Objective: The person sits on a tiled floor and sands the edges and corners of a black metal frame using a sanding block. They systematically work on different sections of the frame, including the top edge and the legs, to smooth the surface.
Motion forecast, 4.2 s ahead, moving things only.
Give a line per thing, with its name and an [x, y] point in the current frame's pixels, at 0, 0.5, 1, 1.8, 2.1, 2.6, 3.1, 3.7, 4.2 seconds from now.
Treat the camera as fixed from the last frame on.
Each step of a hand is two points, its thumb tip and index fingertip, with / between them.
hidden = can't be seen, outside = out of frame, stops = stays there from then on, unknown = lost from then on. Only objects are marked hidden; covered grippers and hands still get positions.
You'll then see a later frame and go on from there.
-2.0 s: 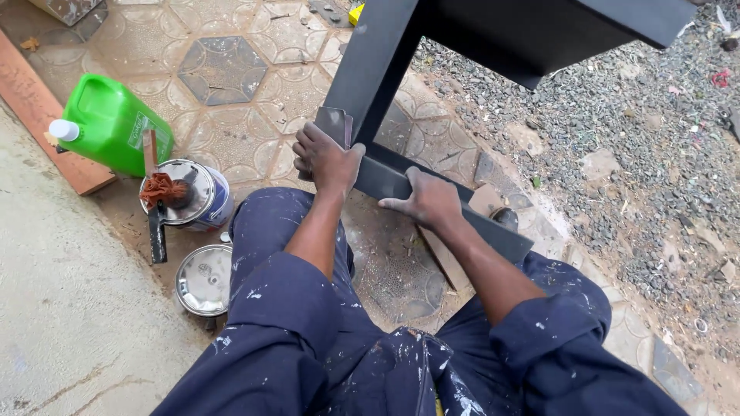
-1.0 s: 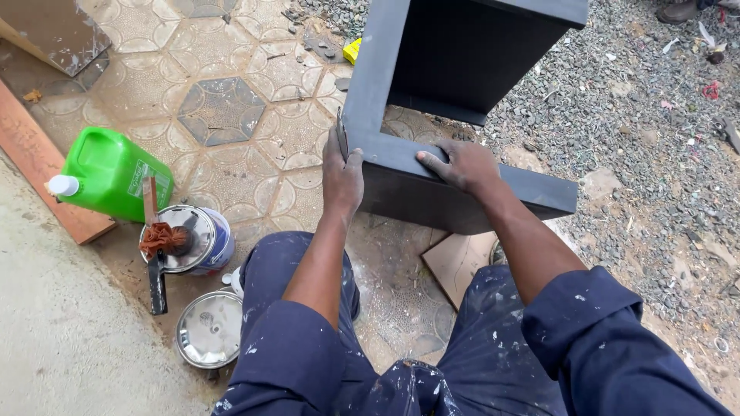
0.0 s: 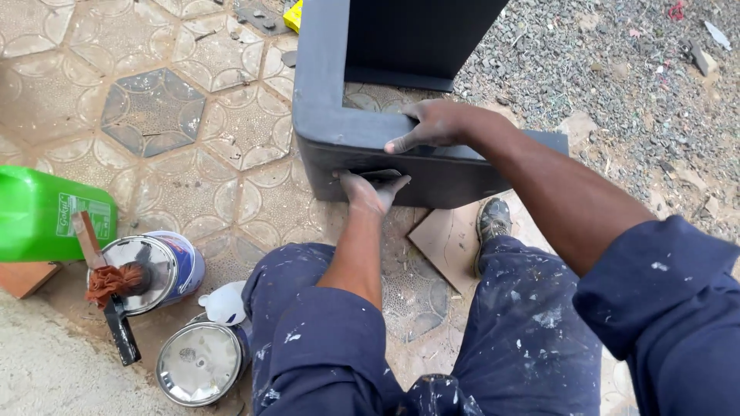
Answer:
black U-shaped frame: [368, 64] [427, 85] [484, 104] [511, 122] [550, 130] [566, 131] [544, 122] [567, 129] [566, 134]
grey sandpaper sheet: [376, 176] [432, 199] [458, 221] [419, 180] [516, 197] [694, 231] [683, 287] [532, 220] [570, 240]
left hand: [336, 164]/[361, 164] [394, 187]/[431, 180] [425, 200]/[457, 201] [420, 179]/[420, 180] [514, 239]/[515, 190] [539, 216]/[547, 201] [565, 184]/[545, 192] [564, 165]/[560, 171] [568, 175]/[556, 184]
right hand: [383, 154]/[403, 128] [441, 179]/[467, 155] [485, 202]/[506, 185] [498, 206]/[521, 159] [488, 254]/[487, 198] [670, 244]/[701, 214] [649, 291]/[663, 243] [482, 224]/[500, 195] [543, 242]/[550, 226]

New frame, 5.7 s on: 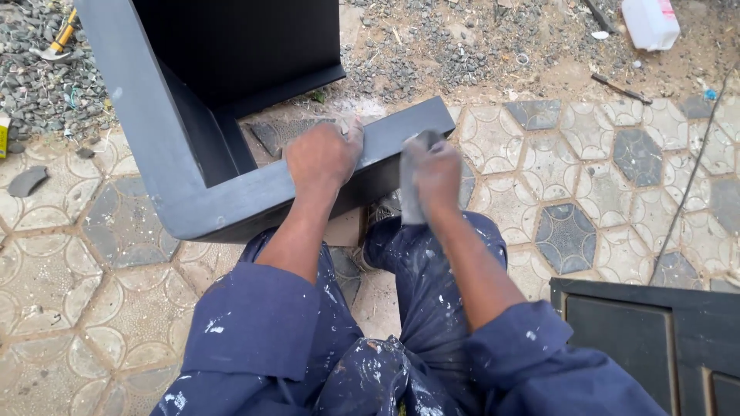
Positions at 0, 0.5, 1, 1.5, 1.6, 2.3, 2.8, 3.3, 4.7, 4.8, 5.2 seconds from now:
black U-shaped frame: [229, 98] [233, 94] [237, 94] [237, 93] [232, 96] [231, 102] [233, 100] [233, 98] [240, 104] [239, 103] [251, 101]
grey sandpaper sheet: [416, 176] [413, 176] [407, 179] [417, 176] [441, 162] [396, 162] [477, 131] [420, 148] [345, 140] [343, 139] [353, 143]
left hand: [351, 135]/[336, 149] [348, 139]/[336, 148] [342, 144]/[337, 147] [346, 140]/[338, 145] [348, 138]/[336, 145] [355, 111]/[335, 145] [355, 112]/[331, 153] [351, 102]/[330, 152] [386, 169]/[383, 145] [381, 168]/[381, 156] [390, 159]/[388, 164]
right hand: [405, 145]/[414, 158] [400, 143]/[411, 154] [393, 146]/[401, 156] [403, 144]/[412, 164] [427, 132]/[436, 147] [360, 182]/[351, 166] [449, 137]/[436, 119] [403, 164]/[390, 149] [438, 114]/[436, 111] [431, 110]/[427, 108] [411, 109]/[416, 107]

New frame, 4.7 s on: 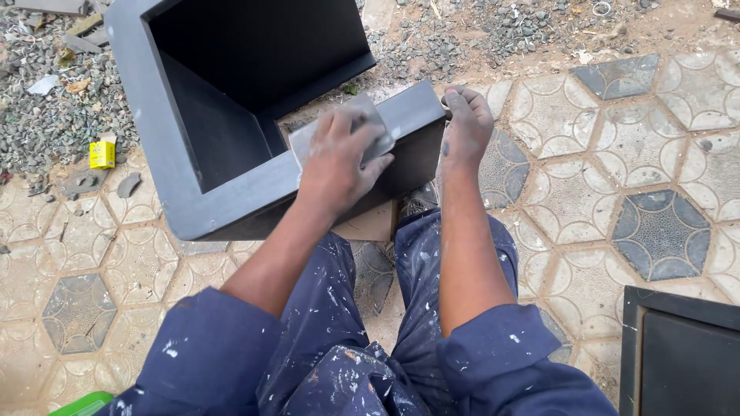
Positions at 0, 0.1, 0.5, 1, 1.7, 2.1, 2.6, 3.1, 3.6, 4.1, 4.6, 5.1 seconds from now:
black U-shaped frame: [249, 110] [248, 109] [257, 106] [261, 104] [254, 104] [255, 109] [248, 112] [242, 112] [238, 118] [243, 116] [237, 101] [231, 99]
grey sandpaper sheet: [341, 134] [334, 133] [344, 137] [330, 151] [331, 143] [346, 132] [363, 128] [384, 125] [343, 162] [222, 193] [321, 121] [419, 66]
left hand: [386, 160]/[382, 135] [375, 160]/[376, 147] [384, 150]/[386, 155] [373, 159]/[374, 153] [369, 155]/[370, 163] [390, 150]/[392, 144] [400, 159]/[412, 125] [424, 151]/[418, 114] [382, 177]/[374, 153] [259, 193]/[238, 171] [317, 129]/[322, 137] [441, 97]/[440, 42]
right hand: [453, 93]/[451, 90] [444, 90]/[442, 88] [420, 92]/[429, 89] [425, 92]/[428, 85] [414, 86]/[417, 88] [423, 84]/[417, 95] [445, 78]/[410, 97] [475, 82]/[430, 84] [459, 86]/[420, 93] [459, 90]/[426, 89] [431, 86]/[427, 84] [419, 82]/[419, 54]

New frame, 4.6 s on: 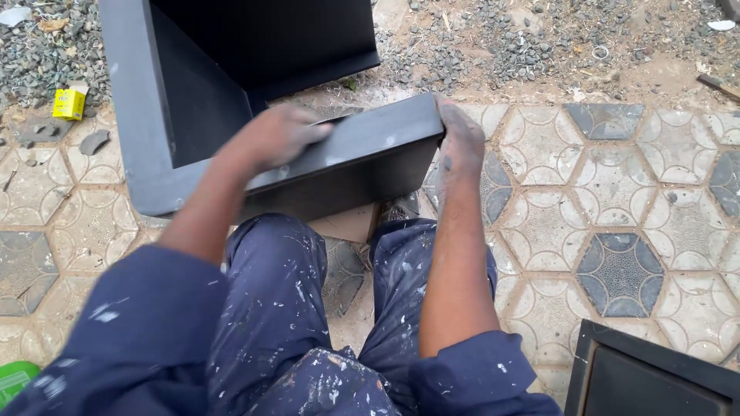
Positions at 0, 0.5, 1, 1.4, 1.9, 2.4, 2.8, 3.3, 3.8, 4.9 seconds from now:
black U-shaped frame: [243, 88] [239, 87] [247, 80] [241, 78] [251, 83] [249, 90] [246, 103] [261, 102] [270, 82] [274, 99]
grey sandpaper sheet: [327, 120] [436, 79] [442, 148] [447, 112] [441, 112] [445, 104] [451, 137] [456, 146] [458, 125] [512, 127]
left hand: [323, 128]/[326, 136] [454, 114]/[460, 59] [418, 144]/[408, 98] [412, 148]/[406, 99] [422, 155]/[413, 99] [421, 146]/[415, 99] [424, 154]/[414, 104] [424, 155]/[415, 106] [429, 147]/[419, 93] [300, 171]/[286, 147]
right hand: [444, 100]/[439, 97] [437, 98]/[438, 68] [435, 161]/[434, 152] [448, 145]/[443, 117] [446, 153]/[439, 117] [457, 146]/[437, 109] [454, 165]/[446, 124] [454, 151]/[448, 127] [460, 150]/[453, 119] [492, 149]/[481, 108]

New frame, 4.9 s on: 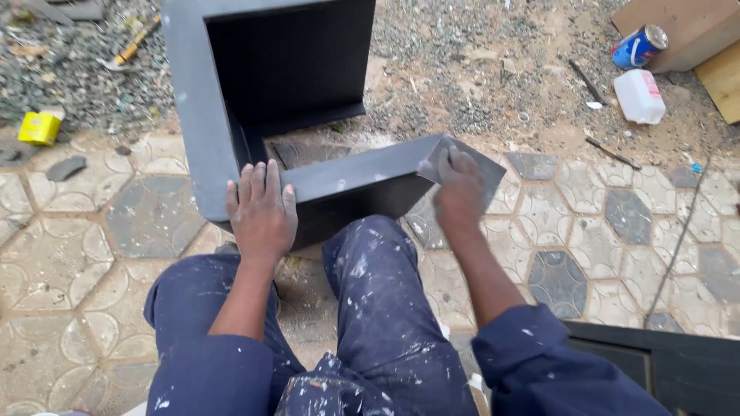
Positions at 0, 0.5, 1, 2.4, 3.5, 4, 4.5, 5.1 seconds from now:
black U-shaped frame: [272, 118] [269, 123] [245, 123] [256, 119] [265, 106] [265, 113] [253, 119] [251, 122]
grey sandpaper sheet: [465, 171] [457, 161] [381, 211] [397, 195] [460, 176] [416, 183] [426, 181] [412, 206]
left hand: [288, 187]/[272, 164] [290, 166]/[283, 182] [327, 179]/[307, 175] [320, 163]/[311, 176] [308, 146]/[303, 191] [306, 145]/[301, 192] [329, 172]/[315, 173] [320, 167]/[315, 176]
right hand: [450, 186]/[442, 153] [471, 163]/[461, 150] [360, 191]/[371, 194] [399, 209]/[375, 185] [456, 193]/[449, 162] [412, 199]/[399, 177] [405, 159]/[428, 160] [396, 182]/[405, 186]

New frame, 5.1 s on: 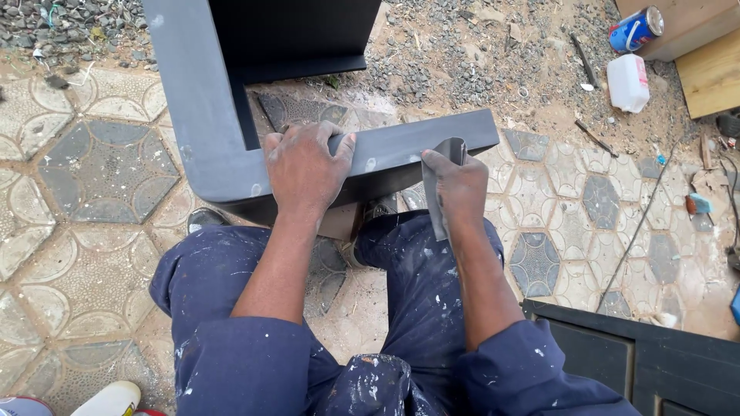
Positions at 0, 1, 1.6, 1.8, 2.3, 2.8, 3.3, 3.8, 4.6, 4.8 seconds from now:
black U-shaped frame: [266, 65] [269, 68] [269, 63] [277, 60] [294, 58] [286, 57] [277, 59] [269, 59] [261, 58] [263, 56]
grey sandpaper sheet: [439, 185] [437, 180] [470, 158] [431, 166] [406, 171] [471, 159] [470, 159] [448, 161] [404, 175] [429, 169]
left hand: [347, 132]/[337, 141] [343, 132]/[337, 147] [345, 134]/[337, 146] [347, 130]/[339, 143] [344, 101]/[337, 154] [339, 103]/[335, 138] [337, 105]/[332, 134] [344, 108]/[335, 138] [354, 114]/[333, 147] [355, 113]/[335, 145]
right hand: [426, 157]/[432, 162] [411, 158]/[428, 160] [453, 161]/[441, 151] [415, 178]/[399, 166] [399, 196]/[379, 169] [462, 178]/[448, 143] [458, 184]/[444, 151] [445, 181]/[419, 145] [393, 191]/[367, 176] [410, 178]/[390, 174]

